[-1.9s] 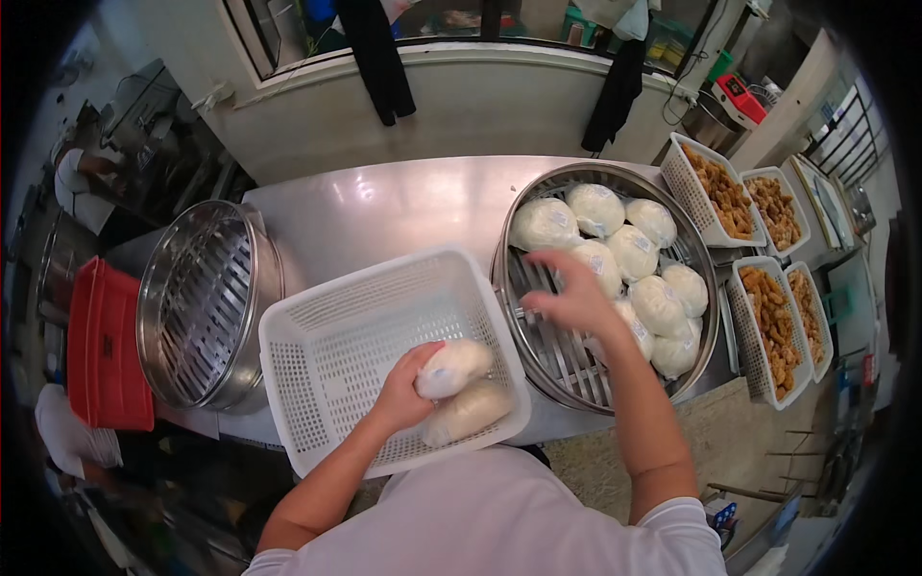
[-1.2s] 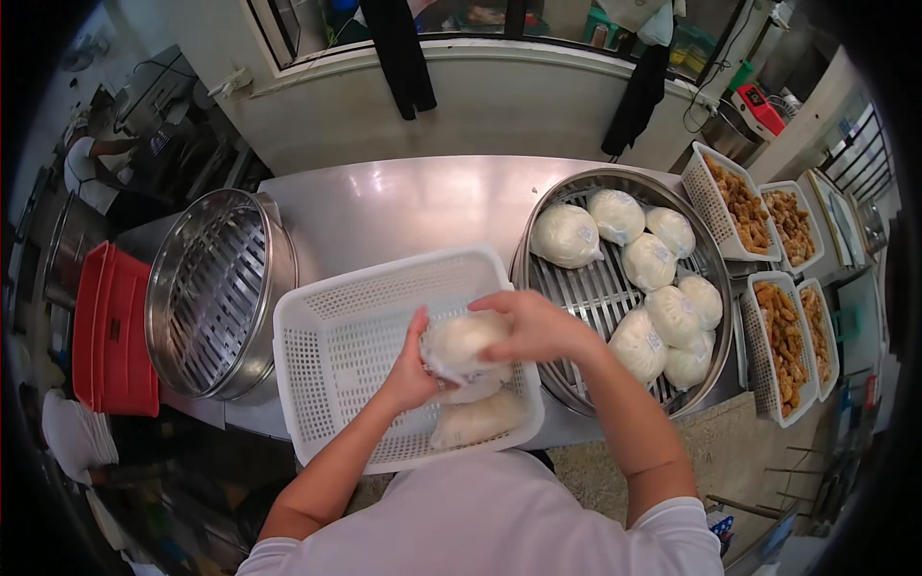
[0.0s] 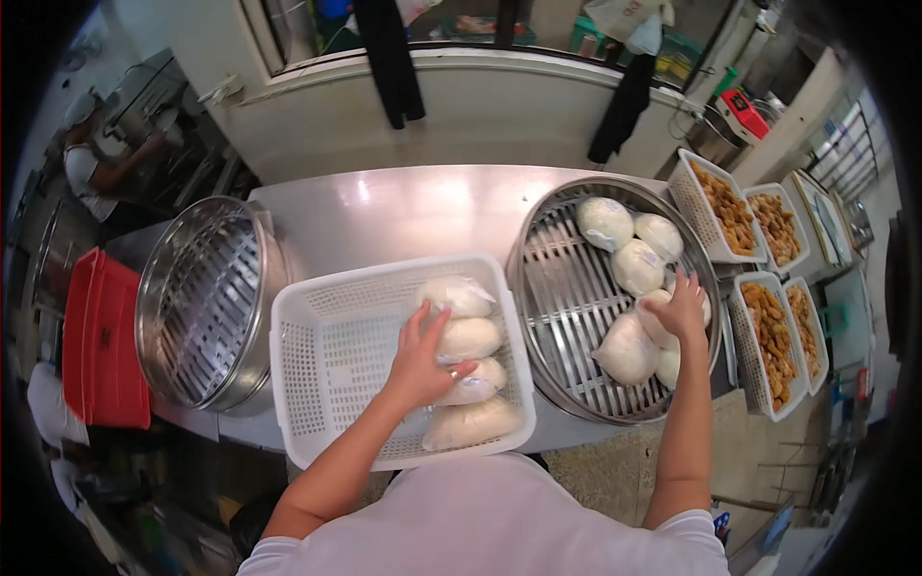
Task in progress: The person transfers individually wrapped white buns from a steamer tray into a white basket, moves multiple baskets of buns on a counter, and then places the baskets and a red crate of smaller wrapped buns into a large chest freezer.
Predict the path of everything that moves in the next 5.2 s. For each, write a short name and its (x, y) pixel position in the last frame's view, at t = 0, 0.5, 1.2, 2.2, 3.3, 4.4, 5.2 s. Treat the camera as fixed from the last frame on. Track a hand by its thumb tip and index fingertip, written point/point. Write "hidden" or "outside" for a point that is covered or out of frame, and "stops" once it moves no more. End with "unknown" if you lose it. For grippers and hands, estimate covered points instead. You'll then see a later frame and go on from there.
wrapped white bun: (660, 315) (664, 313) (402, 412) (405, 435) stops
wrapped white bun: (628, 348) (628, 348) (640, 329) (387, 399) (392, 408) (393, 400) (400, 392)
wrapped white bun: (670, 367) (670, 367) (670, 367) (676, 343) (392, 366) (391, 356) (391, 356)
wrapped white bun: (700, 307) (700, 307) (700, 307) (700, 307) (700, 307) (347, 332) (364, 318)
left hand: (468, 364)/(441, 308) (459, 360)/(436, 308) (404, 436)/(385, 398) (389, 429)/(381, 385) (370, 393)/(378, 349) (387, 400)/(363, 381) (360, 351)/(335, 345)
right hand: (647, 302)/(675, 272) (670, 321)/(668, 317) (642, 339)/(648, 308) (665, 357)/(692, 330) (608, 280)/(624, 253) (381, 339)/(367, 301) (638, 257)/(646, 268)

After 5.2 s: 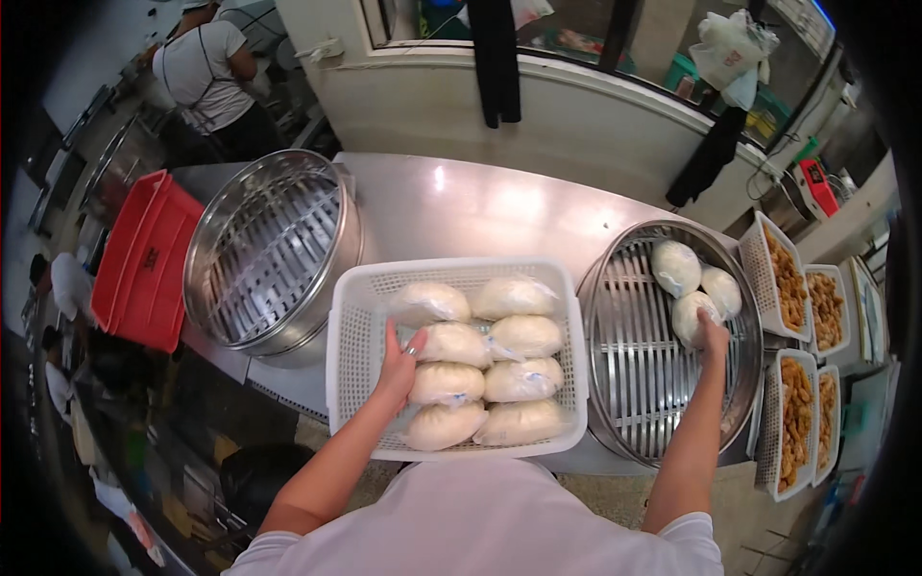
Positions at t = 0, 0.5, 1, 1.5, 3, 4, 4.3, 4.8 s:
wrapped white bun: (696, 318) (653, 289) (399, 335) (406, 306) (374, 311) stops
wrapped white bun: (676, 268) (676, 268) (676, 268) (695, 281) (409, 318) stops
wrapped white bun: (720, 292) (720, 292) (720, 292) (720, 292) (720, 292) (732, 298) (645, 270) (371, 390)
left hand: (424, 332)/(397, 320) (449, 330)/(408, 308) (453, 371)/(445, 353) (419, 337)/(388, 315) (429, 349)/(392, 319) (435, 411)/(403, 382) (443, 422)/(411, 376) (342, 393)/(337, 368)
right hand: (701, 308)/(705, 321) (667, 287)/(676, 276) (384, 314)/(402, 276) (672, 266)/(700, 247) (442, 254)/(434, 227) (744, 299)/(735, 293) (686, 287)/(659, 249) (392, 421)/(366, 387)

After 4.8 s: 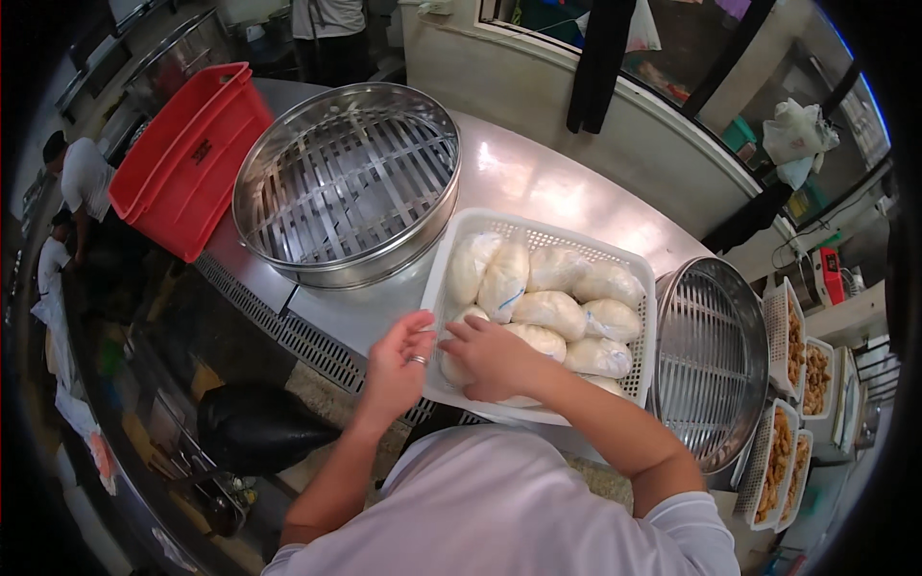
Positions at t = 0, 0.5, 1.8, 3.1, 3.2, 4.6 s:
white perforated plastic basket: (539, 317) (539, 317) (685, 508) outside outside outside
wrapped white bun: (598, 359) hidden (694, 558) outside outside outside
wrapped white bun: (611, 320) (611, 320) (730, 529) outside outside outside
wrapped white bun: (608, 284) (608, 284) (755, 495) hidden hidden outside
wrapped white bun: (522, 389) (522, 389) (626, 569) outside stops
wrapped white bun: (536, 343) (536, 343) (665, 533) outside outside outside
wrapped white bun: (549, 314) (549, 314) (704, 511) outside outside outside
wrapped white bun: (556, 269) (556, 269) (736, 449) outside outside outside
wrapped white bun: (471, 266) (471, 266) (714, 441) outside outside outside
wrapped white bun: (504, 279) (504, 279) (712, 455) outside outside outside
wrapped white bun: (461, 346) (474, 339) outside outside outside outside
left hand: (432, 343)/(430, 315) (481, 371)/(476, 331) (582, 481)/(605, 441) outside outside outside
right hand: (475, 381)/(453, 342) (563, 365)/(585, 333) outside outside outside outside

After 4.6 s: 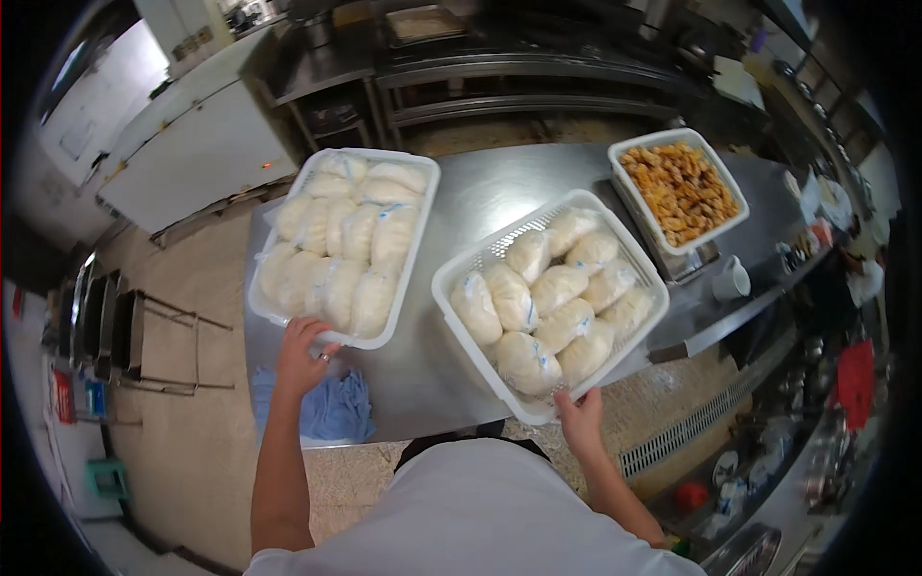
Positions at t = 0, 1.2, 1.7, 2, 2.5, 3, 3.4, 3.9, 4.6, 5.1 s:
wrapped white bun: (398, 177) (398, 177) (398, 177) (398, 177) (387, 179) (428, 113) (524, 240) (557, 300) (566, 316) (585, 325)
left hand: (336, 346)/(326, 332) (373, 338)/(361, 321) (372, 340)/(359, 320) (354, 321)/(342, 300) (362, 321)/(351, 300) (343, 295)/(333, 269) (385, 185)/(379, 164) (374, 188)/(361, 170) (371, 177)/(352, 180) (331, 164)/(325, 168)
right hand: (561, 396)/(569, 393) (401, 268)/(401, 245) (369, 267)/(368, 231) (381, 236)/(383, 210) (355, 169)/(359, 163) (387, 59)/(387, 67) (499, 154)/(496, 168) (567, 240)/(562, 254) (587, 267)/(582, 279) (626, 293)/(617, 304)

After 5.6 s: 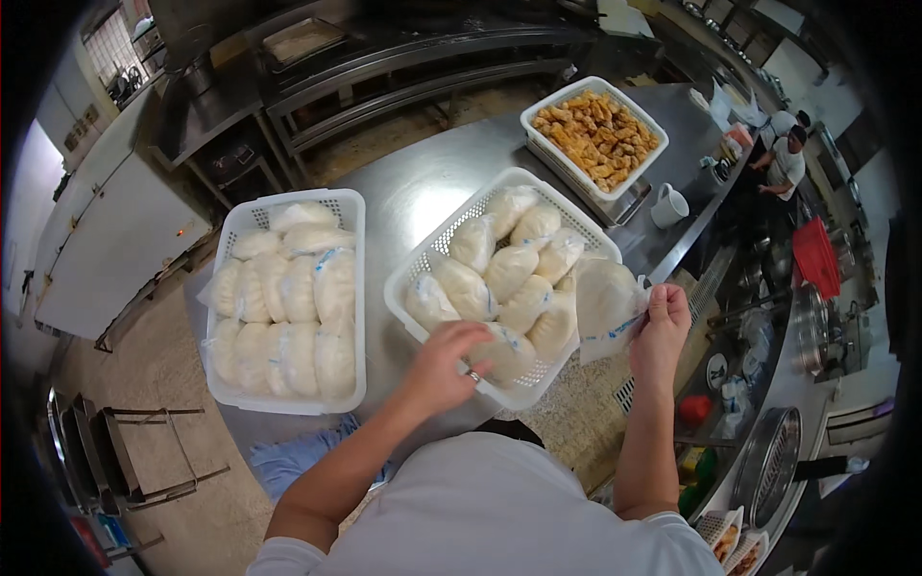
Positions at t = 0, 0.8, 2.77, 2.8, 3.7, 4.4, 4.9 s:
wrapped white bun: (608, 304) (542, 336) (510, 333) (512, 332) (523, 331) hidden hidden
left hand: (483, 358)/(482, 327) (503, 368)/(506, 300) (487, 366)/(492, 345) (490, 365)/(494, 345) (490, 365)/(485, 340) (469, 435)/(458, 426) (420, 559)/(409, 553)
right hand: (663, 284)/(653, 291) (601, 295)/(592, 300) (513, 341)/(517, 318) (514, 342)/(517, 317) (500, 289)/(511, 244) (488, 379)/(470, 356) outside/(425, 573)

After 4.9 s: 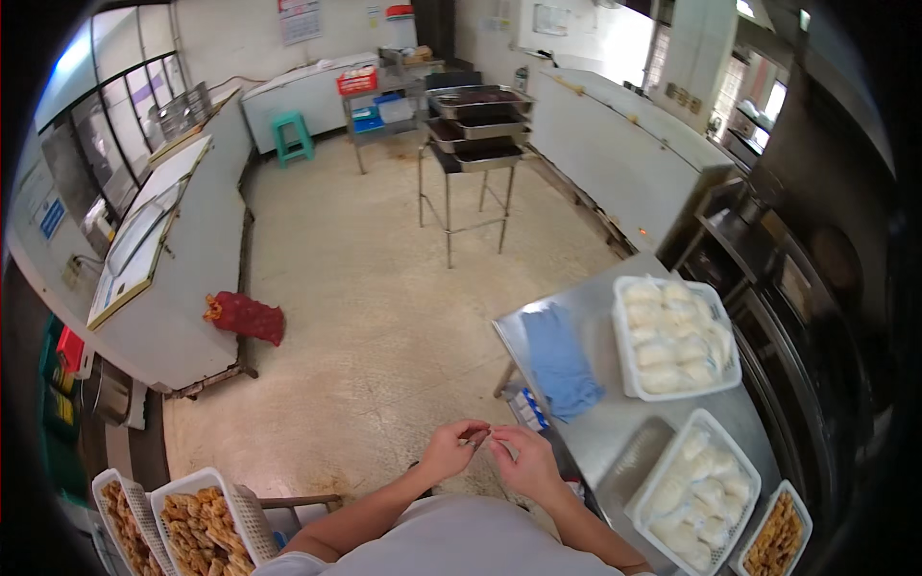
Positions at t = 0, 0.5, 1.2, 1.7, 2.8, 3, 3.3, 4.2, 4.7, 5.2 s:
white chest freezer lid: (663, 127) (663, 127) (663, 127) (663, 127) (663, 127) (671, 126) (674, 123) (671, 115) (654, 104) (642, 99)
left hand: (482, 436)/(486, 428) (412, 355)/(417, 350) (431, 207)/(435, 208) (540, 175)/(543, 179) (637, 126)/(637, 135) (640, 128)/(640, 136) (646, 107)/(647, 114) (643, 98)/(642, 105) (629, 86)/(627, 93) (595, 89)/(597, 96)
right hand: (496, 447)/(499, 438) (431, 351)/(434, 349) (441, 184)/(442, 184) (542, 178)/(544, 182) (663, 145)/(667, 145) (681, 149)/(688, 150) (724, 158)/(726, 170) (716, 146)/(712, 154) (697, 137)/(693, 146) (676, 125)/(682, 134)

